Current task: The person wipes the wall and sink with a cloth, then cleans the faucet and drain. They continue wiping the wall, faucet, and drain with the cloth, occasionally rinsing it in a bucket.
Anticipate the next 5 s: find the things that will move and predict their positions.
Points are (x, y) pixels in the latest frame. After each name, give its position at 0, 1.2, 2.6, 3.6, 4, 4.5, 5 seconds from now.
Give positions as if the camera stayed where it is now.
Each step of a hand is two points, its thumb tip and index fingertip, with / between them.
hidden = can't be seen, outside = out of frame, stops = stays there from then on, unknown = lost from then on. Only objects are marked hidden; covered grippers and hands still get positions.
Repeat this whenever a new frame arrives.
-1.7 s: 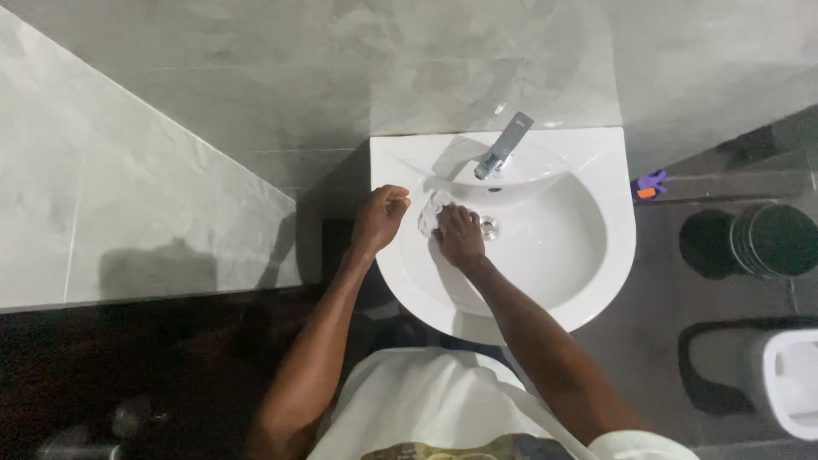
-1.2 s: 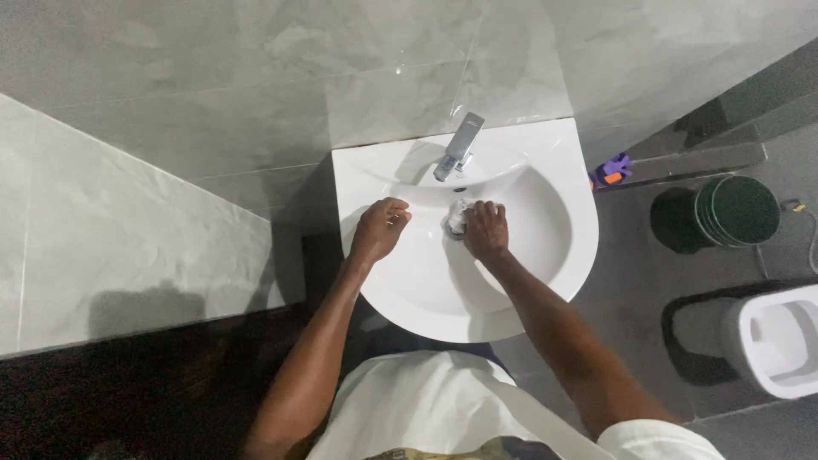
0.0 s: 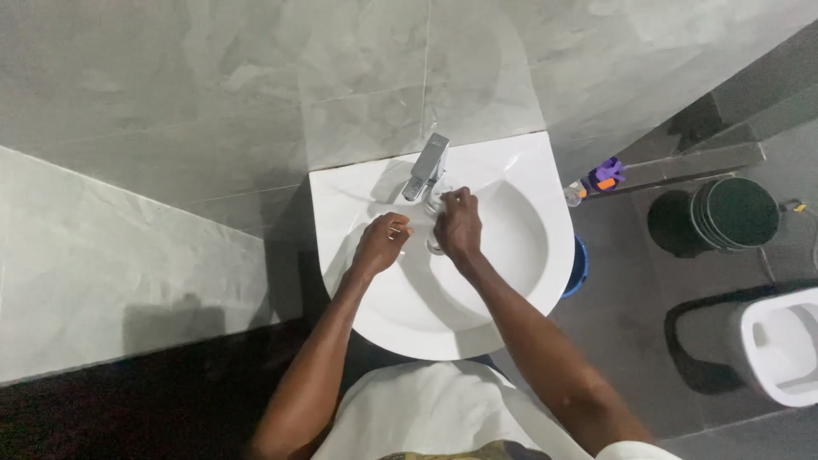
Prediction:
white cloth: (441, 199) (513, 272) (434, 284) (426, 227) (437, 232) (445, 210) (409, 178)
left hand: (411, 231)/(405, 222) (420, 237)/(414, 227) (399, 230)/(394, 220) (395, 219)/(390, 209) (395, 218)/(392, 208) (388, 216)/(384, 208) (365, 221)/(362, 213)
right hand: (449, 214)/(446, 197) (511, 298)/(506, 273) (424, 310)/(432, 286) (403, 228)/(423, 220) (446, 231)/(442, 219) (439, 223)/(456, 201) (400, 187)/(422, 169)

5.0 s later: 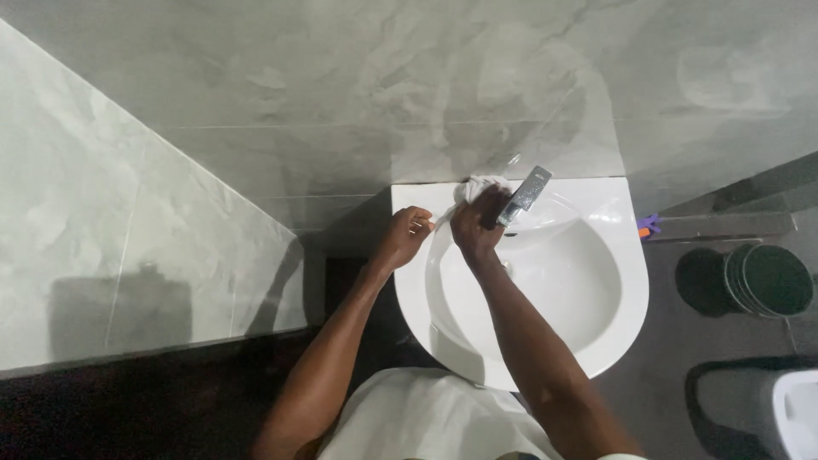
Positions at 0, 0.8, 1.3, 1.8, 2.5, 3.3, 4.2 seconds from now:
white cloth: (478, 190) (403, 288) (488, 336) (491, 286) (489, 271) (495, 273) (549, 231)
left hand: (433, 224)/(429, 215) (403, 213)/(401, 206) (445, 240)/(442, 232) (474, 255)/(479, 250) (485, 267)/(479, 242) (468, 282)/(491, 243) (533, 268)/(523, 251)
right hand: (466, 198)/(494, 184) (421, 312)/(401, 294) (504, 348)/(487, 325) (515, 252)/(483, 261) (526, 278)/(524, 259) (523, 263)/(510, 252) (588, 223)/(575, 210)

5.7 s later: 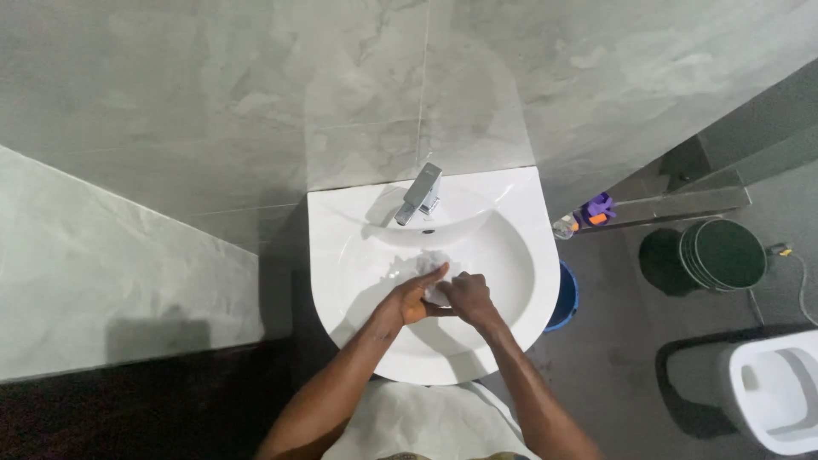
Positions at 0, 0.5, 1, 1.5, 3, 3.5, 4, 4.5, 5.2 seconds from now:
white cloth: (435, 279) (441, 288) (442, 286) (437, 273) (427, 251) (427, 254) (429, 304) (431, 279) (432, 249)
left hand: (443, 265)/(453, 277) (447, 288)/(456, 284) (449, 304)/(428, 259) (450, 281)/(438, 261) (416, 245)/(432, 218) (422, 263)/(418, 255) (443, 302)/(440, 306) (419, 261)/(423, 229) (421, 245)/(437, 221)
right hand: (443, 283)/(446, 287) (462, 264)/(444, 257) (430, 247)/(438, 270) (449, 233)/(438, 263) (427, 248)/(429, 243) (430, 275)/(435, 239) (443, 302)/(430, 271) (430, 260)/(439, 259) (429, 257)/(434, 261)

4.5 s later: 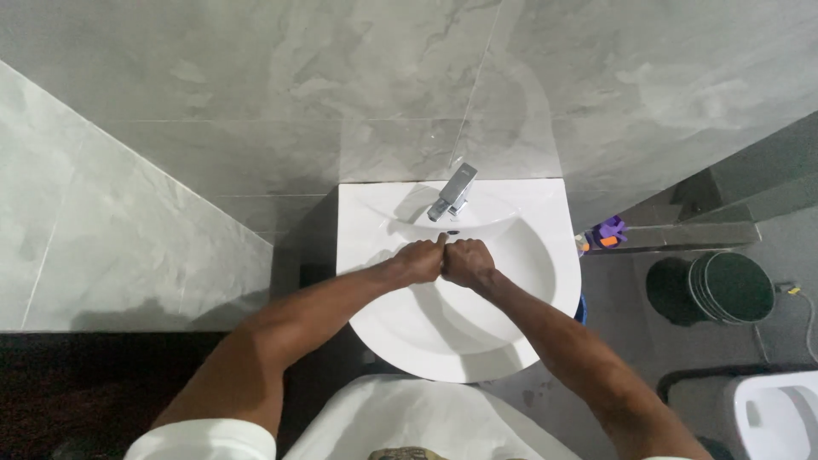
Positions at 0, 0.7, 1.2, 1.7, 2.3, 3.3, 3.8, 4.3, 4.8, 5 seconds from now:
white cloth: (447, 282) (447, 254) (438, 273) (423, 268) (435, 255) (440, 301) (436, 301) (446, 294) (436, 246) (434, 238)
chrome faucet lever: (458, 183) (458, 183) (458, 183) (453, 177) (459, 185) (465, 188) (485, 193) (485, 190) (475, 185) (475, 185)
left hand: (434, 265)/(439, 234) (436, 249)/(454, 227) (423, 287)/(427, 263) (412, 282)/(415, 256) (438, 263)/(428, 245) (453, 190)/(455, 192) (479, 193)/(480, 188) (483, 198)/(477, 185) (423, 217)/(416, 214) (421, 226)/(414, 216)
right hand: (447, 264)/(455, 264) (444, 261)/(448, 266) (448, 286)/(454, 243) (440, 188)/(499, 165) (440, 259)/(438, 246) (437, 294)/(435, 290) (433, 324)/(438, 291) (451, 284)/(441, 284) (438, 235)/(432, 233) (443, 226)/(436, 221)

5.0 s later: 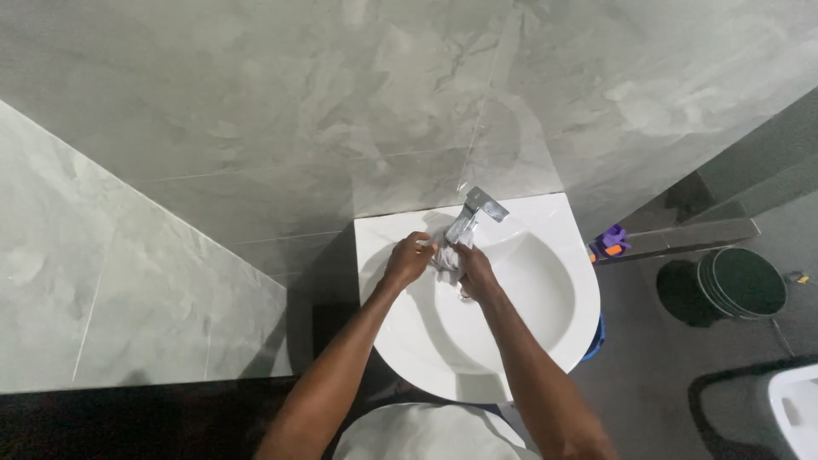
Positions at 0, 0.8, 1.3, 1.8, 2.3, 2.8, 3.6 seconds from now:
white cloth: (447, 257) (445, 261) (451, 258) (442, 259) (449, 272) (473, 284) (492, 275)
chrome faucet lever: (486, 203) (486, 203) (486, 203) (486, 203) (486, 208) (480, 203) (468, 207)
left hand: (434, 246)/(426, 237) (454, 213)/(449, 203) (443, 247)/(436, 236) (442, 256)/(436, 241) (468, 211)/(450, 191) (491, 221)/(461, 184) (467, 231)/(454, 198)
right hand: (456, 244)/(447, 240) (455, 247)/(445, 239) (468, 235)/(449, 233) (452, 247)/(443, 232) (451, 262)/(453, 242) (480, 273)/(484, 267) (489, 270)/(486, 250)

